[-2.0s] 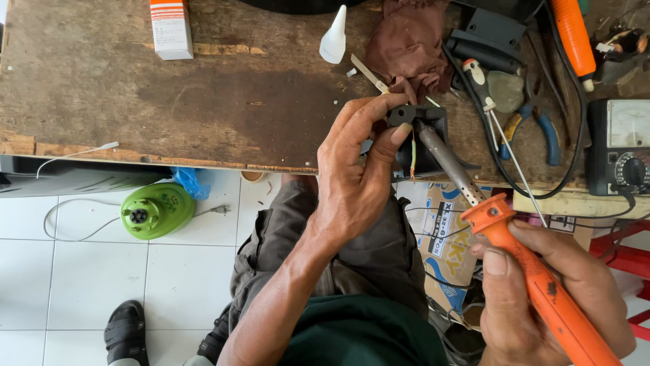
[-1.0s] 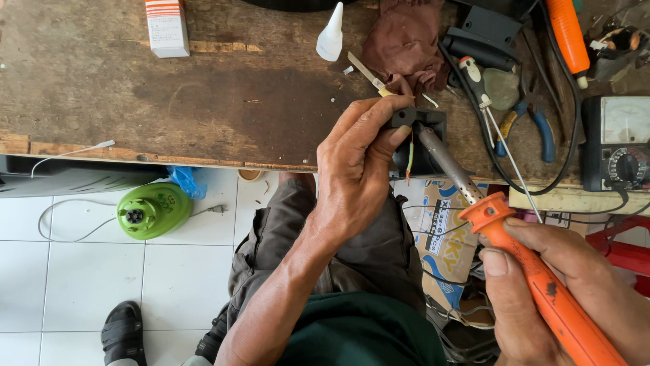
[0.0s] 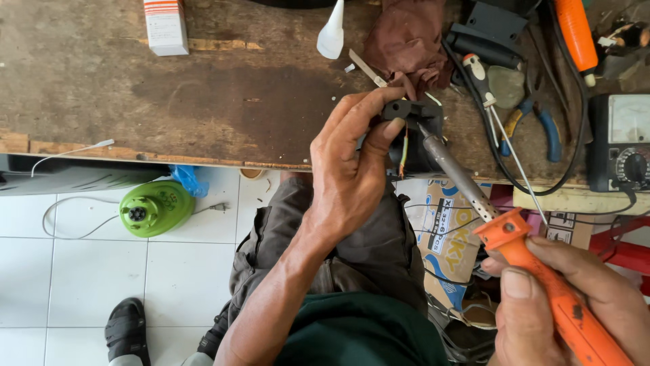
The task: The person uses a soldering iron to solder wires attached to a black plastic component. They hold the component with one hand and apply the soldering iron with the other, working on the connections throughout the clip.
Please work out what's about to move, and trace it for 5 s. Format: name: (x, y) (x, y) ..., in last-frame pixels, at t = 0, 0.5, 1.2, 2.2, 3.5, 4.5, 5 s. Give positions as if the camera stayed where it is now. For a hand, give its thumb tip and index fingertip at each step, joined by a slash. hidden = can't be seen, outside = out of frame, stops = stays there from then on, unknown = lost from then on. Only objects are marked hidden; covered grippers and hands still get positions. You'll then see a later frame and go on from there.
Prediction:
orange-handled soldering iron: (504, 233) (494, 216) (490, 219) (572, 276) (475, 162) (599, 229) (551, 235)
black plastic component with wire: (418, 130) (423, 135) (422, 138) (419, 132) (423, 150) stops
left hand: (395, 120)/(397, 91) (400, 124)/(404, 97) (399, 125)/(406, 99) (391, 123)/(400, 95) (404, 150)/(404, 157) (399, 151)/(400, 146) (399, 151)/(398, 145)
right hand: (515, 270)/(524, 242) (504, 249)/(520, 227) (503, 250)/(522, 227) (605, 315)/(556, 282) (437, 197)/(469, 186) (616, 274)/(619, 234) (583, 273)/(588, 240)

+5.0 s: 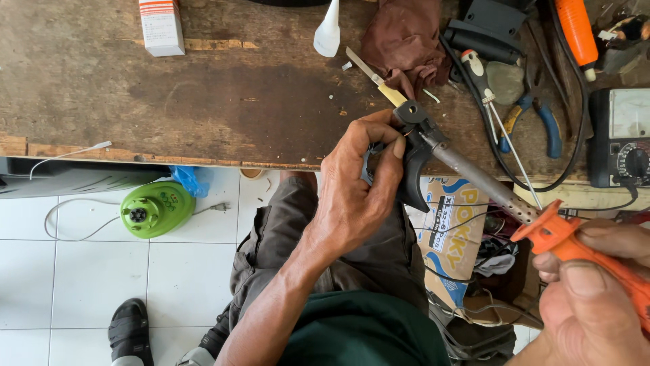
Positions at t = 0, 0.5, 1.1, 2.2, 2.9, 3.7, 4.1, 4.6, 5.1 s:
orange-handled soldering iron: (549, 232) (536, 218) (535, 215) (532, 213) (530, 213) (551, 222) (534, 219) (533, 216) (529, 213)
right hand: (583, 269)/(587, 236) (566, 248)/(575, 224) (562, 242)/(572, 222) (560, 237)/(565, 218) (556, 235)/(564, 215) (581, 256)/(587, 227) (568, 249)/(570, 223) (565, 243)/(568, 218) (551, 239)/(561, 220)

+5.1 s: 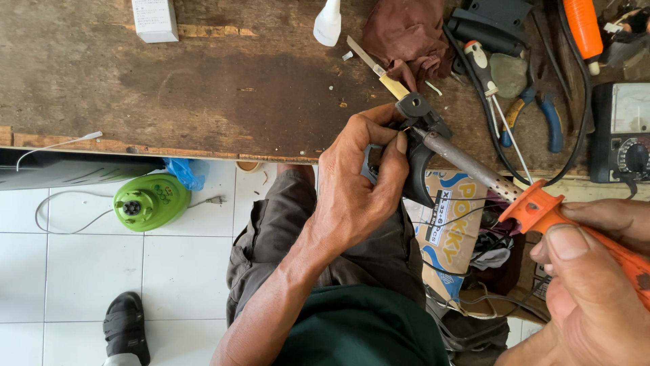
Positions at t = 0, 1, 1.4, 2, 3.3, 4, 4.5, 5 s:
orange-handled soldering iron: (534, 209) (561, 227) (477, 152) (466, 157) (475, 157) (511, 119) (524, 113) (517, 113)
black plastic component with wire: (419, 145) (421, 149) (425, 145) (416, 151) (422, 154) (432, 153) (447, 153) (444, 153)
left hand: (399, 143)/(395, 145) (398, 149)/(397, 150) (396, 143)/(398, 149) (395, 151)/(398, 151) (401, 160)/(408, 166) (410, 160)/(417, 150) (429, 177)/(436, 162) (428, 177)/(437, 164)
right hand: (558, 236)/(567, 217) (597, 271)/(602, 232) (429, 197)/(486, 168) (405, 204)/(469, 175) (407, 208)/(479, 180) (454, 168)/(521, 142) (479, 162)/(538, 130) (473, 162)/(530, 132)

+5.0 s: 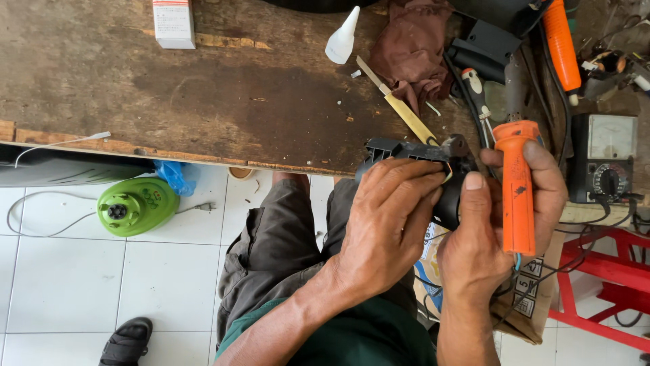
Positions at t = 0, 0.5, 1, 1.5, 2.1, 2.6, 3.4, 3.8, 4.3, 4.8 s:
orange-handled soldering iron: (516, 136) (495, 128) (476, 127) (525, 225) (591, 231) (500, 157) (579, 235) (515, 143) (483, 124) (489, 160)
black plastic component with wire: (450, 169) (433, 164) (422, 166) (426, 161) (433, 161) (435, 162) (434, 165) (427, 152) (414, 137) (422, 149)
left hand: (435, 191)/(444, 179) (417, 172)/(419, 157) (401, 159)/(404, 168) (396, 158)/(398, 162) (405, 152)/(404, 161) (411, 149)/(411, 152) (412, 154)/(411, 157) (407, 141)/(405, 145) (395, 126)/(393, 131) (403, 144)/(405, 147)
right hand: (476, 178)/(526, 154) (451, 169)/(502, 146) (446, 165)/(483, 141) (553, 260)/(564, 226) (621, 273)/(616, 240) (476, 200)/(513, 174) (604, 276)/(607, 235) (468, 188)/(525, 162) (421, 171)/(487, 139) (456, 205)/(508, 178)

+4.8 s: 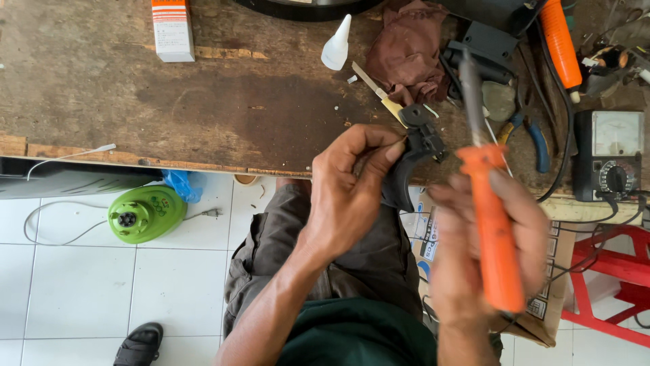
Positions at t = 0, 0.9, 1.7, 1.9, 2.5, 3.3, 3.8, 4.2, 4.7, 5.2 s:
orange-handled soldering iron: (481, 161) (555, 235) (553, 233) (553, 236) (552, 238) stops
black plastic component with wire: (414, 151) (437, 172) stops
left hand: (395, 147)/(398, 150) (422, 164)/(426, 163) (428, 162)/(430, 164) stops
right hand: (450, 207)/(500, 178) (602, 258)/(598, 241) (595, 257)/(593, 238) (595, 259)/(594, 242) (596, 262)/(593, 245) (594, 264)/(594, 245) (592, 265)/(591, 250) stops

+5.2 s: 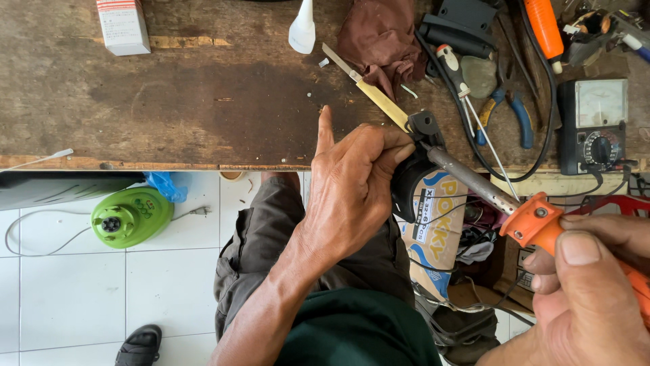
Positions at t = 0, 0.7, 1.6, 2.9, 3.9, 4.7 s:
orange-handled soldering iron: (532, 221) (532, 222) (530, 228) (518, 219) (598, 204) (504, 95)
black plastic component with wire: (415, 160) (415, 160) (415, 163) (423, 160) (403, 159) (438, 176)
left hand: (402, 148)/(409, 149) (403, 148)/(410, 149) (403, 145)/(409, 156) (420, 139)/(412, 141) (387, 127)/(402, 133) (413, 155)/(437, 160)
right hand: (576, 245)/(575, 228) (572, 248)/(571, 230) (570, 253)/(566, 233) (550, 234)/(561, 219) (587, 231)/(576, 203) (431, 203)/(505, 116)

